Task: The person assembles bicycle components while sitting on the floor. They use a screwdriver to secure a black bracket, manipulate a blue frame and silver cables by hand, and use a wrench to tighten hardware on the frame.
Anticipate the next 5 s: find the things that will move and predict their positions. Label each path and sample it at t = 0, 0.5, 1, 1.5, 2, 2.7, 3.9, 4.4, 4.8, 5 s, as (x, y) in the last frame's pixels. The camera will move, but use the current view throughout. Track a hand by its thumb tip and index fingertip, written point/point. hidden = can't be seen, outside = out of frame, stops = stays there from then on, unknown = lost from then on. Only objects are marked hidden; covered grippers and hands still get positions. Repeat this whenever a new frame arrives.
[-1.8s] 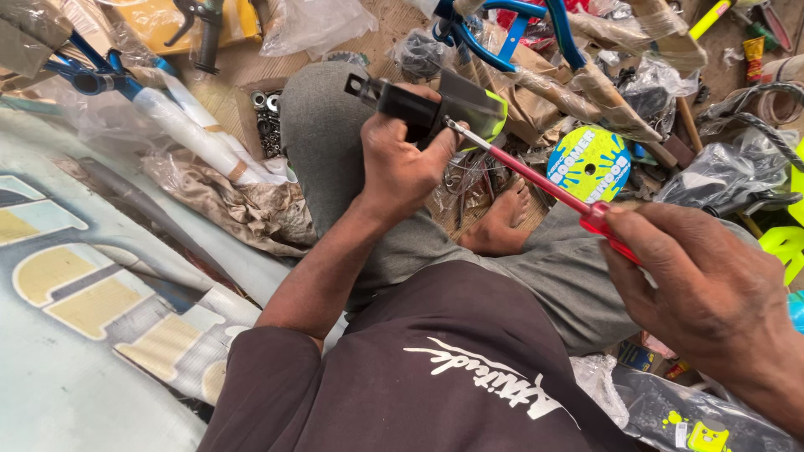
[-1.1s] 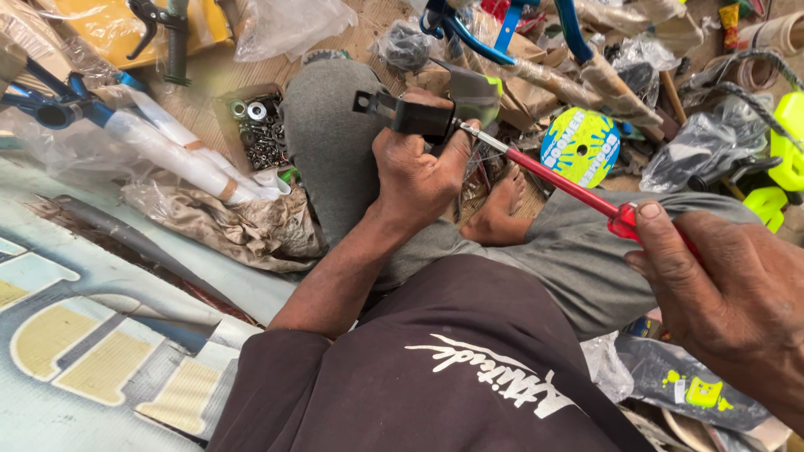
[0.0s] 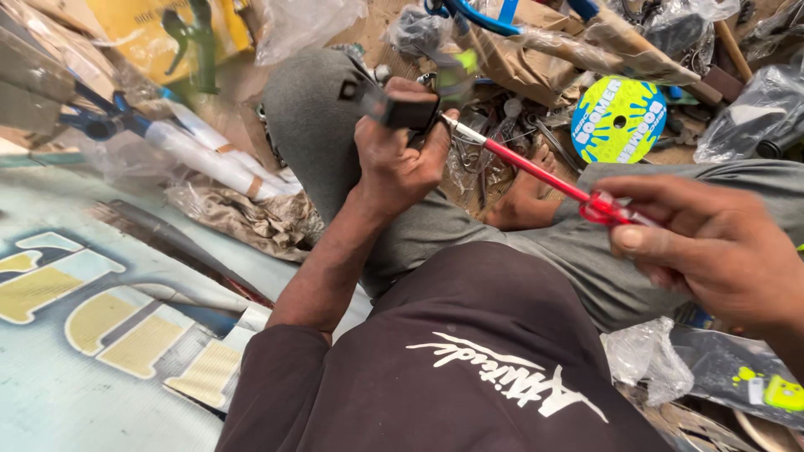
red-handled screwdriver: (565, 188) (579, 182) (564, 187) (577, 210) (588, 198) (565, 195) (553, 165) (548, 151) stops
black and neon mudguard with bracket: (425, 95) (439, 91) (435, 99) (489, 119) (482, 103) (469, 106) (505, 89) (525, 110) (509, 68) (503, 61)
left hand: (452, 115)/(433, 105) (461, 113)/(433, 105) (454, 113)/(431, 102) (474, 126)/(458, 95) (478, 127)/(454, 101) (471, 128)/(452, 114) (459, 102)/(446, 89) (479, 162)/(485, 155) (441, 71)/(448, 46) (430, 62)/(434, 38)
right hand: (622, 233)/(596, 189) (644, 218)/(606, 191) (626, 230)/(608, 190) (603, 268)/(612, 205) (611, 262)/(639, 208) (613, 265)/(612, 221) (607, 194)/(581, 162) (527, 93)/(469, 108) (493, 79)/(483, 80) (493, 72)/(482, 72)

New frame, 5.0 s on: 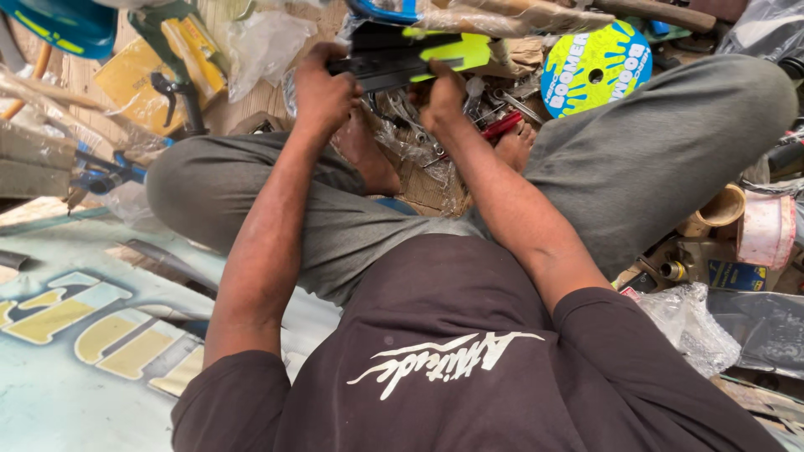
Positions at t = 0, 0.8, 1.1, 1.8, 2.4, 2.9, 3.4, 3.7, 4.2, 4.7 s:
black and neon mudguard with bracket: (408, 58) (432, 49) (449, 47) (481, 52) (504, 45) (523, 39) stops
black and silver brake caliper: hidden hidden hidden hidden hidden (438, 78) (428, 71) (449, 83) (430, 94) (425, 93)
left hand: (347, 79)/(345, 55) (402, 57)/(397, 37) (372, 41)/(369, 32) outside/(393, 14) (392, 6)/(388, 19) unknown
right hand: (433, 59)/(426, 62) (435, 46)/(420, 52) (477, 34)/(453, 35) (450, 25)/(431, 28) (455, 32)/(430, 45) (425, 104)/(432, 87) (432, 109)/(429, 98) (489, 72)/(483, 57) (436, 92)/(436, 99) (434, 103)/(432, 94)

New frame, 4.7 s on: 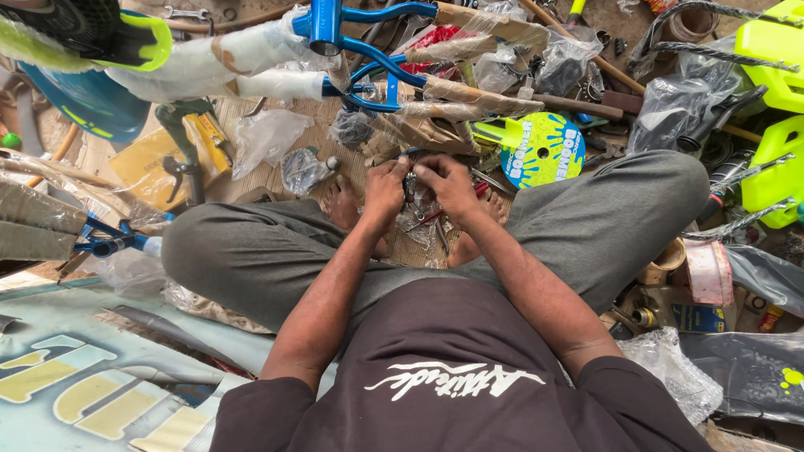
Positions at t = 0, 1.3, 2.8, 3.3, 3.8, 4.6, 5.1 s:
black and silver brake caliper: (412, 168) (413, 175) (441, 150) (452, 150) (435, 141) (418, 137) (415, 135)
left hand: (403, 158)/(415, 168) (403, 154)/(414, 167) (404, 123)/(404, 106) (442, 105)/(440, 85) (415, 103)/(416, 83) (403, 105)/(400, 88) (406, 105)/(402, 87)
right hand: (420, 177)/(417, 170) (422, 171)/(419, 172) (435, 144)/(435, 142) (453, 137)/(454, 144) (432, 133)/(434, 135) (428, 134)/(430, 141) (426, 131)/(428, 129)

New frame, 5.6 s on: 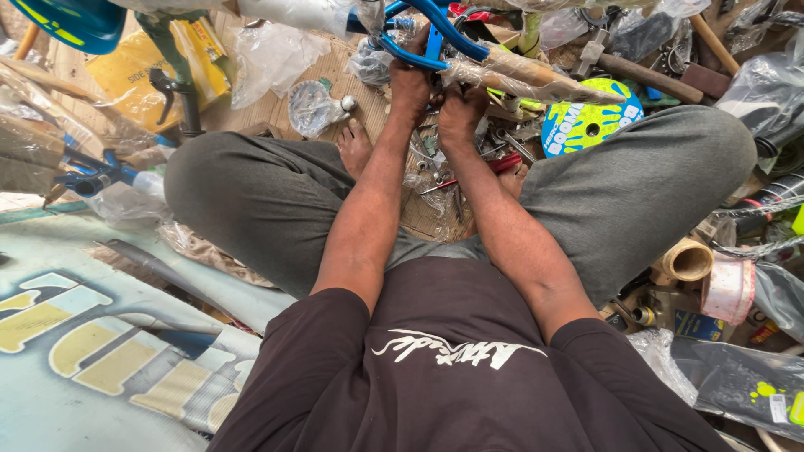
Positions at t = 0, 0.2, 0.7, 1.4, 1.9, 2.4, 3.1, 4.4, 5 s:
black and silver brake caliper: (438, 85) (435, 87) (431, 91) (437, 92) (436, 86) (439, 81) (442, 77) (439, 71) (448, 71)
left hand: (430, 46)/(429, 24) (430, 46)/(424, 24) (423, 76)/(428, 78) (433, 69)/(437, 63) (429, 67)/(432, 60) (436, 70)/(438, 59) (433, 68)/(441, 52) (432, 59)/(437, 50) (442, 53)/(448, 43)
right hand: (447, 80)/(444, 77) (443, 81)/(444, 74) (444, 83)/(442, 75) (445, 76)/(447, 69) (446, 72)/(452, 58) (445, 72)/(450, 57) (450, 85)/(456, 72) (426, 17)/(418, 9) (437, 25)/(435, 16)

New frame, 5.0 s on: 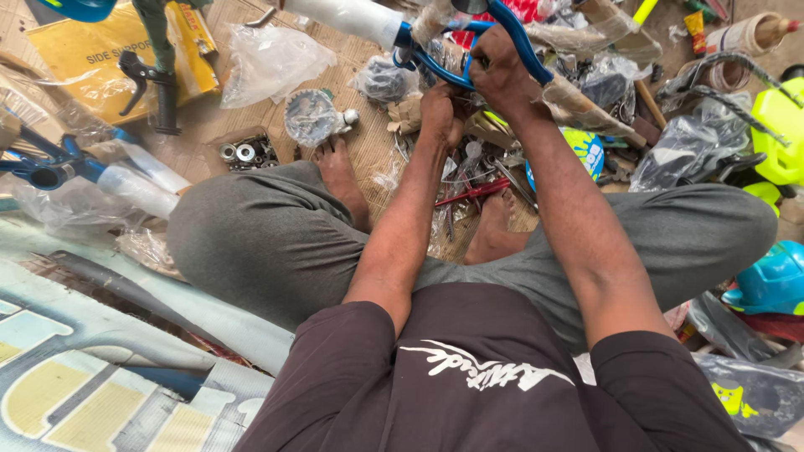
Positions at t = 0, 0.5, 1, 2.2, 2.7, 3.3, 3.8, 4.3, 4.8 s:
left hand: (458, 85)/(468, 77) (455, 86)/(464, 76) (458, 86)/(467, 77) (451, 81)/(459, 71) (458, 84)/(466, 77) (451, 80)/(459, 77) (451, 68)/(469, 77) (458, 84)/(463, 78) (460, 83)/(467, 76)
right hand: (476, 62)/(478, 54) (485, 42)/(482, 21) (498, 47)/(481, 20) (476, 56)/(484, 39) (487, 52)/(487, 48) (474, 63)/(475, 56) (483, 57)/(481, 48) (477, 61)/(477, 49) (478, 51)/(478, 44)

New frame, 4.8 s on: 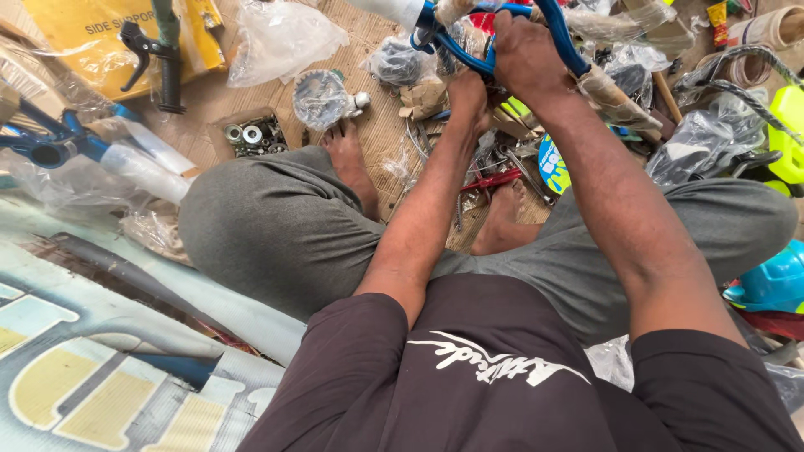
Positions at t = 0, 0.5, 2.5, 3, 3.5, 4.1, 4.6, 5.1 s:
black and silver brake caliper: (494, 90) (491, 92) hidden (481, 110) (476, 98) hidden hidden hidden
left hand: (482, 70)/(491, 64) (475, 58)/(490, 58) (490, 97)/(485, 101) (489, 95)/(494, 91) (475, 86)/(484, 82) (470, 47)/(491, 42) (471, 48)/(495, 43) (472, 50)/(494, 49)
right hand: (508, 37)/(508, 30) (488, 36)/(504, 28) unknown

